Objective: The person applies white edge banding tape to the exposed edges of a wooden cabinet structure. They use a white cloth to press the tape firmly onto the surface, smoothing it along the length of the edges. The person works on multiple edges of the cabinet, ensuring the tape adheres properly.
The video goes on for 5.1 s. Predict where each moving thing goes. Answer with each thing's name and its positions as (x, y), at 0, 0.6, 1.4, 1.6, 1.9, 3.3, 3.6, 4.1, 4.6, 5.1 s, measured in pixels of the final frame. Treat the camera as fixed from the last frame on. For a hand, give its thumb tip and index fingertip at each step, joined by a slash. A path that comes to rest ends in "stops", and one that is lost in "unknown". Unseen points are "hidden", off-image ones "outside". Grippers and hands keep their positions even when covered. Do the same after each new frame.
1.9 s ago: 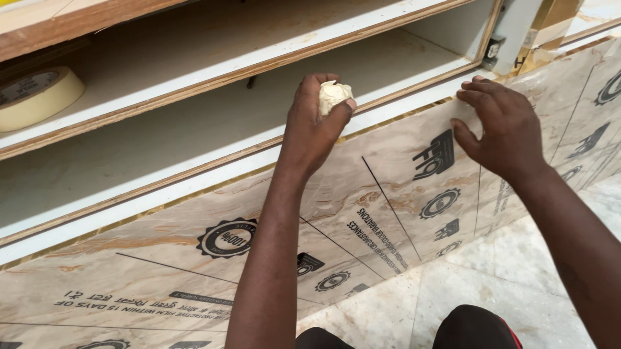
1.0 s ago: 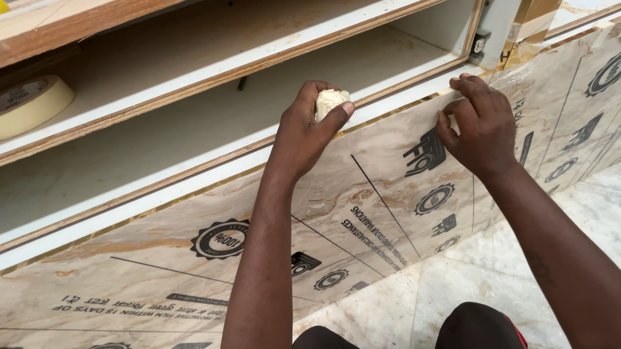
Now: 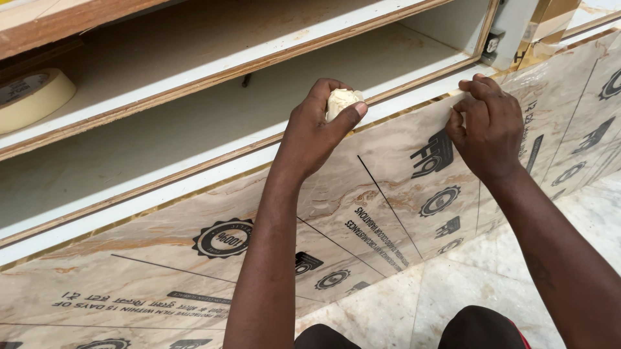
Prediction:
crumpled ball of cream masking tape: (344, 105) (340, 104) (439, 69) (447, 70) (449, 80) (469, 52) (472, 54) (487, 51) (503, 59) (522, 29)
short piece of masking tape: (456, 93) (461, 92) (467, 70) (469, 65) (472, 55) hidden hidden hidden hidden hidden
left hand: (364, 103)/(349, 96) (360, 102)/(344, 94) (469, 75)/(434, 50) (475, 78)/(439, 62) (481, 92)/(439, 75) (503, 32)/(480, 36) (505, 55)/(475, 34) (510, 37)/(510, 22) (536, 54)/(510, 45) (548, 17)/(510, 19)
right hand: (462, 108)/(463, 108) (473, 93)/(473, 74) (453, 77)/(453, 69) (450, 65)/(456, 57) (460, 59)/(468, 63) (487, 88)/(500, 66) (491, 91)/(501, 73) (489, 90)/(496, 73) (576, 17)/(568, 9) (563, 29)/(546, 23)

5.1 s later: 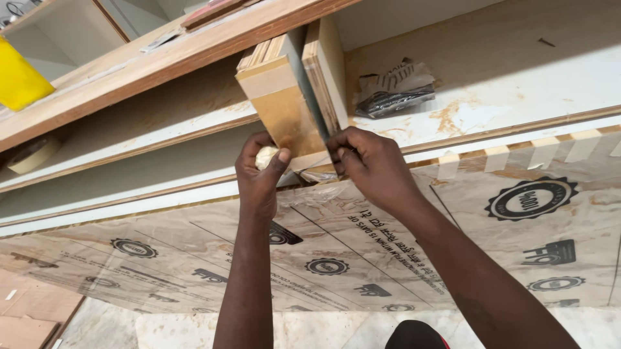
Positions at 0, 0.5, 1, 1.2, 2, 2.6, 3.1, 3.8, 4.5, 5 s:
crumpled ball of cream masking tape: (268, 158) (269, 158) (269, 159) (270, 160) (268, 162) (271, 162) (272, 163) (264, 180) (241, 186) (223, 191)
strip of beige masking tape: (310, 161) (310, 161) (310, 161) (310, 161) (318, 159) (323, 157) (302, 163) (258, 180) (227, 150) (221, 210)
left hand: (287, 152)/(282, 141) (288, 154)/(283, 141) (288, 154)/(284, 144) (290, 154)/(287, 148) (288, 155)/(291, 151) (288, 155)/(293, 151) (279, 166)/(280, 146) (282, 195)/(262, 157) (245, 140)/(254, 129) (175, 196)/(229, 156)
right hand: (342, 154)/(330, 145) (335, 153)/(327, 128) (334, 155)/(329, 142) (335, 155)/(328, 140) (338, 150)/(334, 146) (351, 144)/(351, 145) (326, 163)/(337, 156) (269, 196)/(268, 201) (211, 185)/(208, 162) (241, 186)/(255, 169)

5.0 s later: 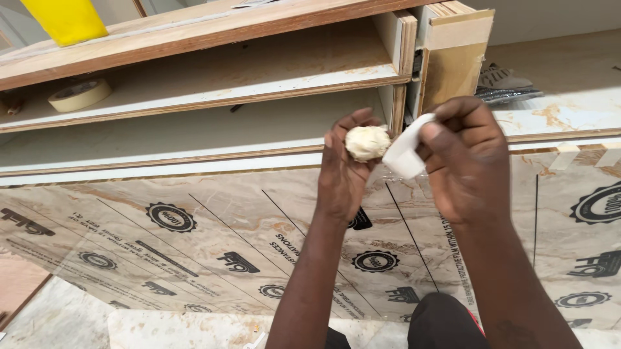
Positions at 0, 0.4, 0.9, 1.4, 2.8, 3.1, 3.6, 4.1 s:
crumpled ball of cream masking tape: (367, 142) (388, 140) (411, 133) (395, 110) (392, 115) (410, 117) (506, 40) (485, 35)
left hand: (331, 136)/(364, 113) (390, 143)/(386, 110) (419, 144)/(409, 112) (389, 106)/(397, 88) (409, 97)/(398, 97) (382, 98)/(390, 71) (407, 46)/(415, 23) (424, 52)/(424, 28)
right hand: (430, 127)/(442, 112) (397, 139)/(404, 116) (503, 71)/(493, 57) (478, 47)/(468, 41) (439, 87)/(453, 56) (398, 145)/(398, 85) (498, 35)/(510, 22) (496, 35)/(496, 18)

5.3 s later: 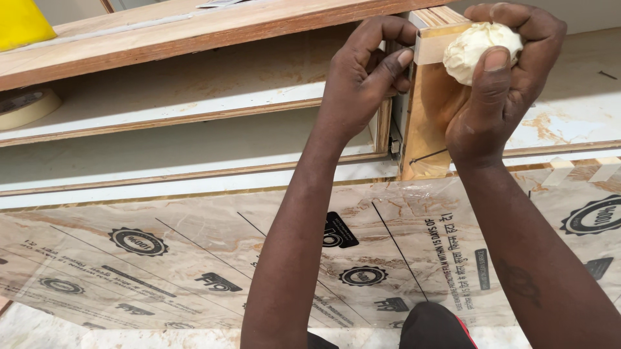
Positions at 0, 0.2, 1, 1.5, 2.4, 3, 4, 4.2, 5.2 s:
crumpled ball of cream masking tape: (480, 53) (483, 54) (520, 80) (499, 90) (517, 26) hidden hidden hidden hidden
left hand: (409, 55)/(414, 38) (408, 58)/(415, 39) (436, 57)/(419, 22) (428, 58)/(414, 29) (416, 59)/(404, 39) (420, 59)/(402, 47) (399, 69)/(402, 55) (399, 68)/(400, 34) (407, 73)/(412, 36)
right hand: (494, 62)/(498, 29) (505, 63)/(504, 31) (567, 63)/(549, 50) (472, 71)/(466, 47) (464, 52)/(480, 31) (474, 32)/(484, 20) (485, 45)/(490, 32) (471, 60)/(480, 33) (511, 65)/(521, 43)

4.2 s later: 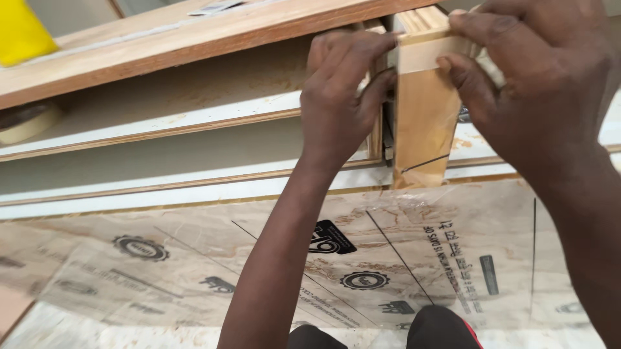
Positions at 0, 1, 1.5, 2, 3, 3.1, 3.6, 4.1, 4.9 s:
crumpled ball of cream masking tape: hidden hidden (523, 61) (518, 64) hidden hidden hidden (495, 43) hidden
strip of beige masking tape: (427, 55) (427, 55) (427, 55) (440, 55) (420, 59) (421, 57) (411, 59) (448, 51) (422, 55)
left hand: (390, 74)/(388, 40) (398, 80)/(401, 41) (410, 78)/(416, 34) (412, 59)/(423, 42) (397, 76)/(400, 75) (399, 75)/(401, 74) (383, 84)/(388, 73) (378, 98)/(378, 88) (380, 101)/(379, 90)
right hand: (465, 66)/(471, 38) (513, 66)/(524, 41) (488, 70)/(511, 31) (492, 74)/(499, 46) (453, 69)/(452, 43) (451, 72)/(452, 47) (409, 74)/(406, 67) (481, 42)/(477, 41) (440, 59)/(435, 61)

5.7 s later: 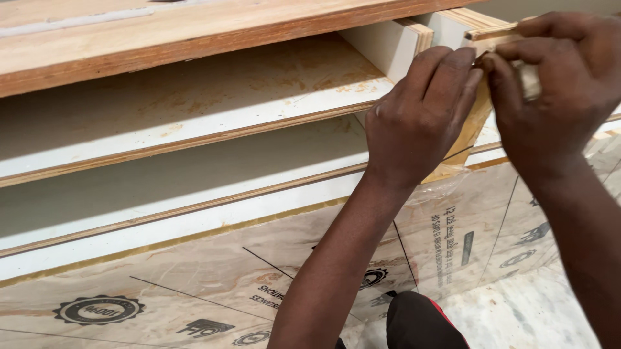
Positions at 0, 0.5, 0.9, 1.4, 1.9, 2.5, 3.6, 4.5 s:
crumpled ball of cream masking tape: (526, 78) (520, 78) (532, 76) (517, 71) (525, 79) (535, 90) outside (548, 71)
strip of beige masking tape: (493, 46) (518, 43) (531, 39) (522, 31) (537, 31) (558, 31) (553, 44) hidden
left hand: (476, 75)/(461, 59) (471, 64)/(451, 54) (484, 76)/(474, 48) (513, 33)/(504, 32) (508, 16)/(502, 42) (527, 18)/(515, 22) (500, 62)/(511, 25) (497, 66)/(511, 22)
right hand: (495, 55)/(504, 63) (551, 43)/(551, 54) (572, 28)/(551, 26) (539, 21)/(545, 27) (530, 43)/(535, 57) (561, 35)/(568, 39) (577, 65)/(592, 57) (531, 59)/(536, 52)

